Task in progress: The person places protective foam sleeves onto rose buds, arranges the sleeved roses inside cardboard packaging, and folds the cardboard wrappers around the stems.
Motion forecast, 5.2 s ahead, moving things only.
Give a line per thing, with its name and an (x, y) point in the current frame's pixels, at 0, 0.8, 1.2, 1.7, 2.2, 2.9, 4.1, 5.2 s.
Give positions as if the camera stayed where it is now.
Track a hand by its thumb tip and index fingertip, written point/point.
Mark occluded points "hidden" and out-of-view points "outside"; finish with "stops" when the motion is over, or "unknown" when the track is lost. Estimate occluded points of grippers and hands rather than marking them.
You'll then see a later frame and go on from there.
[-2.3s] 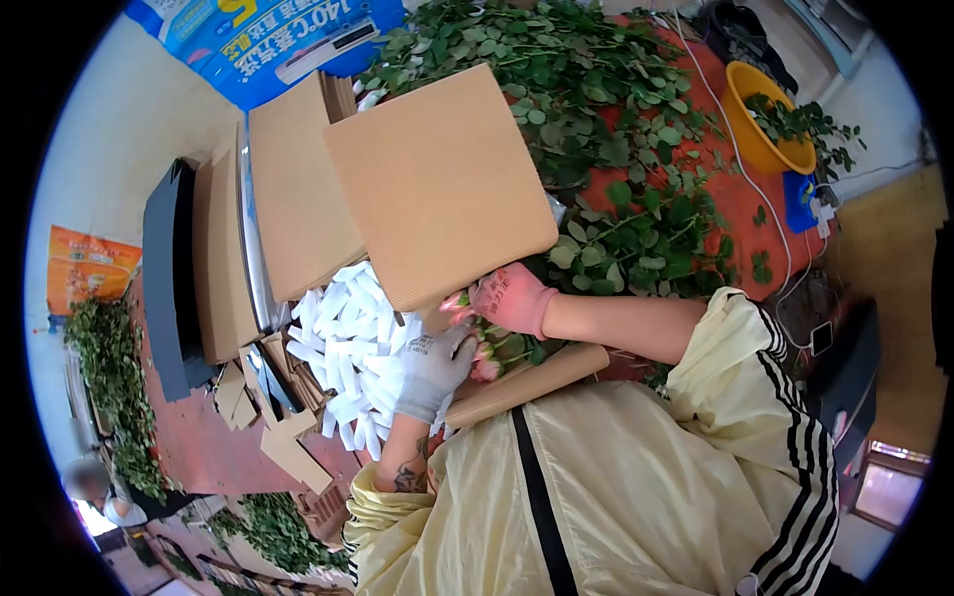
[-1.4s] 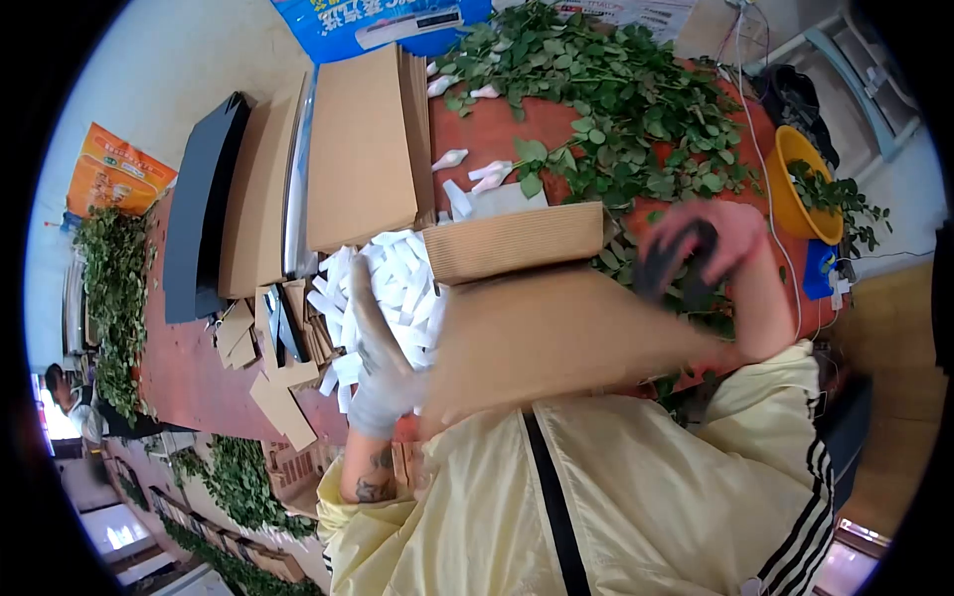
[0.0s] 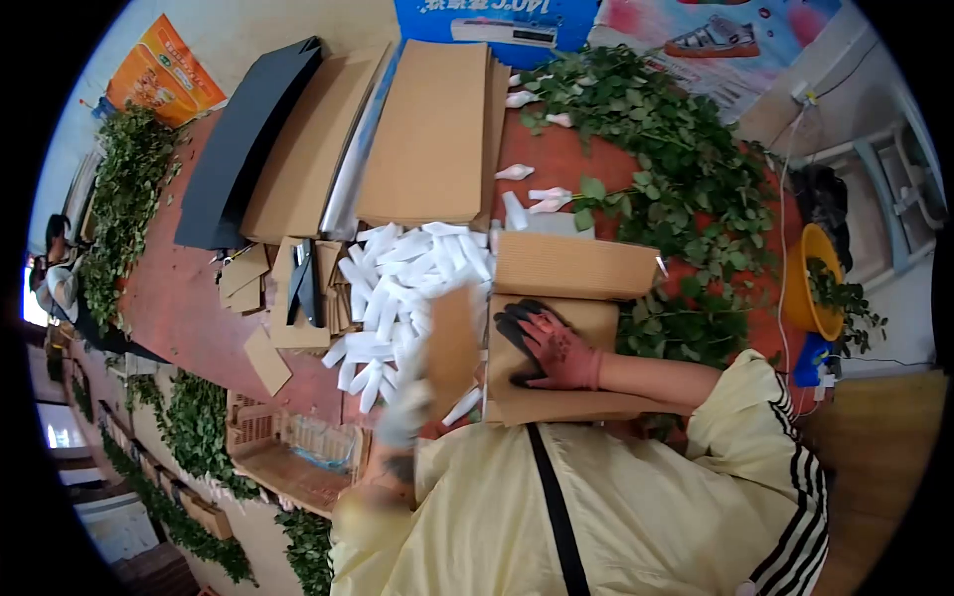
large brown cardboard sheet: (555, 355) (521, 336) (512, 330) (504, 324) (508, 324) (549, 326) (534, 331) (503, 328)
small cardboard strip: (452, 350) (574, 346) (560, 339) (538, 330) (541, 333) (549, 324) (548, 326) (538, 332)
corrugated cardboard wrapper: (574, 268) (574, 272) (571, 268) (570, 268) (570, 265) (594, 261) (586, 262) (562, 265)
left hand: (420, 378)/(434, 335) (555, 437)/(559, 395) (540, 405)/(535, 394) (551, 415)/(539, 397) (555, 411)/(543, 397) (581, 409)/(581, 385) (558, 406)/(567, 390) (556, 402)/(558, 388)
right hand: (524, 386)/(513, 331) (596, 345)/(594, 349) (582, 335)/(588, 334) (561, 337)/(564, 336) (564, 342)/(569, 343) (554, 338)/(566, 342) (554, 338)/(569, 340) (569, 341)/(575, 343)

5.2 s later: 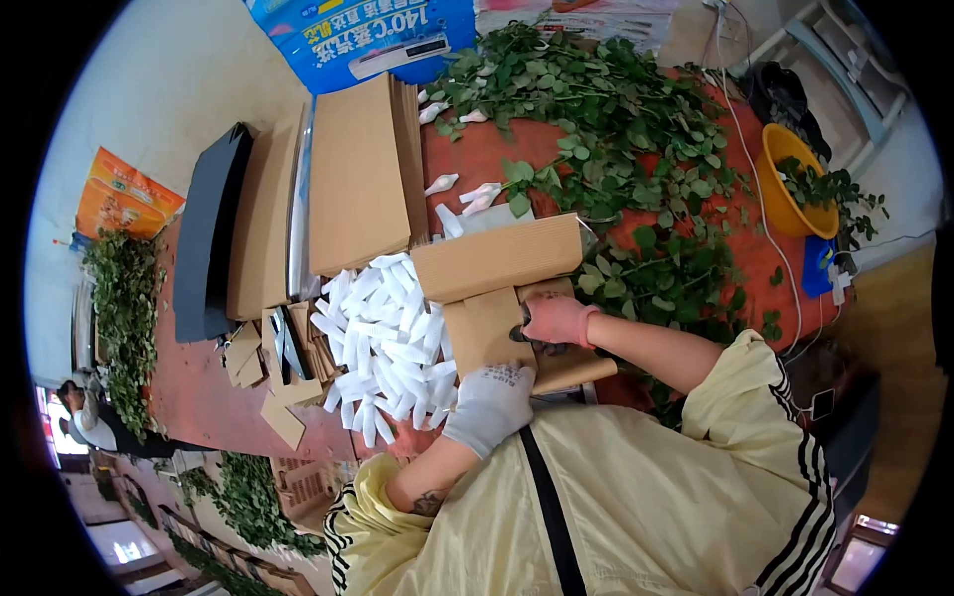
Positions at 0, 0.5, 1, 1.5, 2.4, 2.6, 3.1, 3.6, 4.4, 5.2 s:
large brown cardboard sheet: (465, 334) (464, 330) (556, 323) (554, 326) (552, 328) (549, 326) (552, 316) stops
corrugated cardboard wrapper: (498, 258) (498, 259) (496, 271) (499, 287) (504, 293) (502, 292) (499, 281) (505, 269) stops
bunch of foam-sleeved roses: (540, 186) (540, 186) (540, 186) (525, 187) (504, 111) (485, 105) (545, 43) (775, 9) (548, 84) (754, 55)
left hand: (521, 393)/(523, 378) (518, 392)/(524, 381) (514, 395)/(517, 387) (515, 383)/(522, 376) (519, 381)/(533, 373) (519, 370)/(533, 361) (509, 387)/(529, 375) (451, 111)/(443, 98) (493, 112)/(503, 112) (503, 118)/(488, 93)
right hand: (525, 329)/(535, 328) (522, 331)/(533, 333) (548, 141)/(539, 120) (516, 177)/(510, 172) (496, 113)/(494, 109) (481, 105)/(477, 101) (552, 49)/(547, 28) outside (546, 106)/(529, 105) (757, 47)/(773, 40)

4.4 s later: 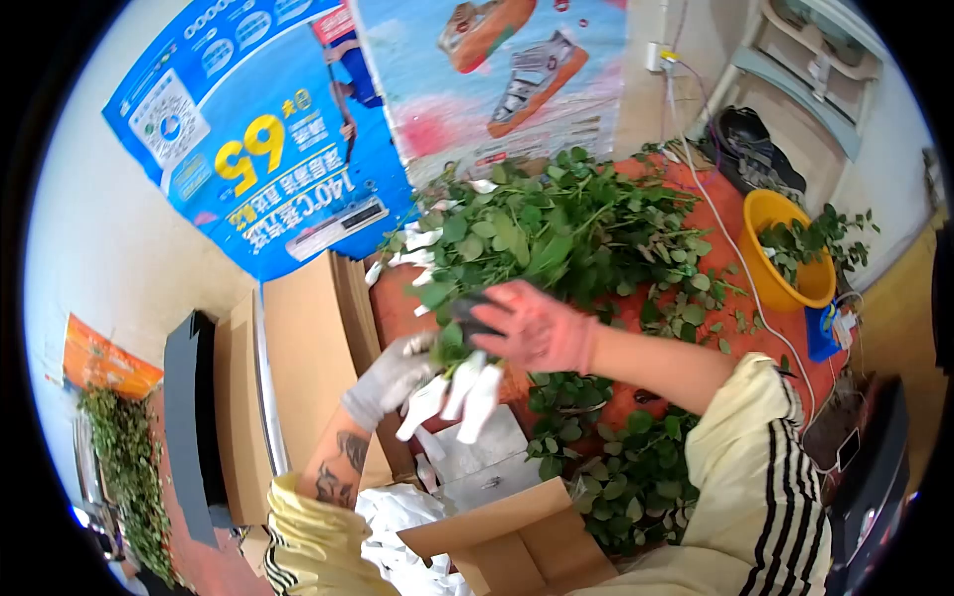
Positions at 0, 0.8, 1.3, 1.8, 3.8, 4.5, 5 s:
bunch of foam-sleeved roses: (499, 305) (740, 157) (753, 186) (766, 211) (579, 556) (557, 548) (540, 569)
single foam-sleeved rose: hidden (458, 275) (472, 336) (460, 322) stops
left hand: (440, 359)/(453, 352) (460, 302)/(438, 269) (452, 298)/(449, 288) (437, 268)/(429, 246) outside outside (476, 587)/(468, 569)
right hand: (501, 351)/(481, 351) (750, 153)/(766, 132) (761, 176)/(773, 157) (798, 218)/(790, 186) (605, 537)/(590, 517) (557, 553)/(538, 528) (556, 584)/(531, 566)

